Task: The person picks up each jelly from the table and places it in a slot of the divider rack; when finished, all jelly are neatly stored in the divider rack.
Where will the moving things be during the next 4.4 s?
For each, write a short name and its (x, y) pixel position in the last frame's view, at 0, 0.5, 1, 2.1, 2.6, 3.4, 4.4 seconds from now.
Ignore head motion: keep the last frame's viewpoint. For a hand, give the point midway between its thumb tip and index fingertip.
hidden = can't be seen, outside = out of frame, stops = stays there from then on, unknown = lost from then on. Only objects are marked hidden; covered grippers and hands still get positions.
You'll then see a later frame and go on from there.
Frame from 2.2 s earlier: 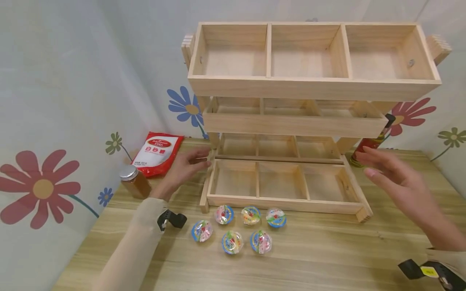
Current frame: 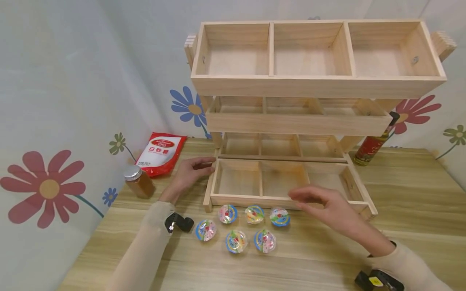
green jelly cup: (280, 217) (280, 217) (280, 217) (279, 218) (278, 219) (278, 215) (262, 186)
right hand: (288, 198) (284, 204) (277, 210) (271, 214) (271, 216) (270, 213) (257, 186)

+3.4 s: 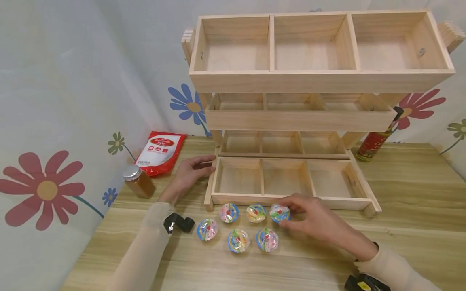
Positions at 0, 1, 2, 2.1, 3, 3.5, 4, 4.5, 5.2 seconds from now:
green jelly cup: (280, 213) (264, 185) (247, 175) (245, 175) (234, 173) (230, 170) stops
right hand: (272, 212) (258, 184) (242, 175) (241, 174) (229, 170) (225, 168) (223, 169) (222, 169) (230, 167)

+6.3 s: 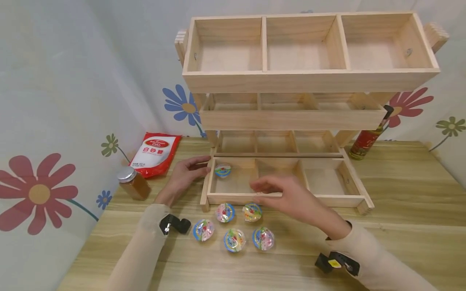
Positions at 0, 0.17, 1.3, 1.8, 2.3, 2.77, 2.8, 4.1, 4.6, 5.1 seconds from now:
yellow jelly cup: (252, 213) (252, 213) (252, 213) (251, 214) (251, 214) (250, 214) (250, 214) (249, 211) (249, 191) (239, 183)
right hand: (248, 192) (249, 196) (247, 205) (244, 210) (244, 213) (243, 213) (243, 213) (242, 210) (242, 191) (232, 183)

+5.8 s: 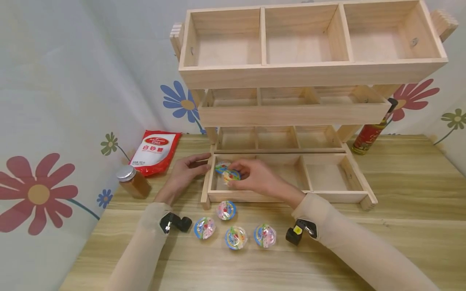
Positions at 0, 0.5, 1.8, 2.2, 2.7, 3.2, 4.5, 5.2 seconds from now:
yellow jelly cup: (231, 175) (226, 176) (225, 180) stops
right hand: (225, 177) (220, 177) (219, 181) (218, 181) (217, 181) (221, 180) (251, 205) (254, 224)

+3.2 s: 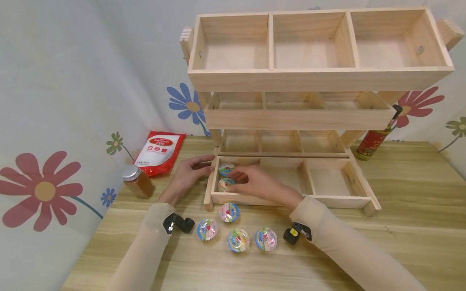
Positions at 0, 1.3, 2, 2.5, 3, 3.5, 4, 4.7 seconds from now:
pink jelly cup: (266, 239) (266, 239) (266, 239) (266, 239) (265, 239) (264, 238) (264, 235) (264, 216)
right hand: (224, 181) (254, 207) (257, 226) (258, 232) (258, 237) (258, 237) (257, 234) (257, 215)

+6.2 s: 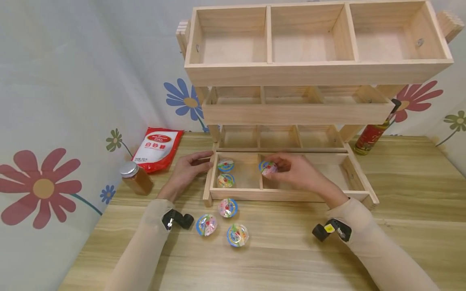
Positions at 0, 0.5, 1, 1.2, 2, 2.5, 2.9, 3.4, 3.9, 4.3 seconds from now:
right hand: (262, 168) (263, 164) (264, 162) (263, 163) (264, 162) (264, 163) (267, 162) (255, 173) (245, 194) (240, 207)

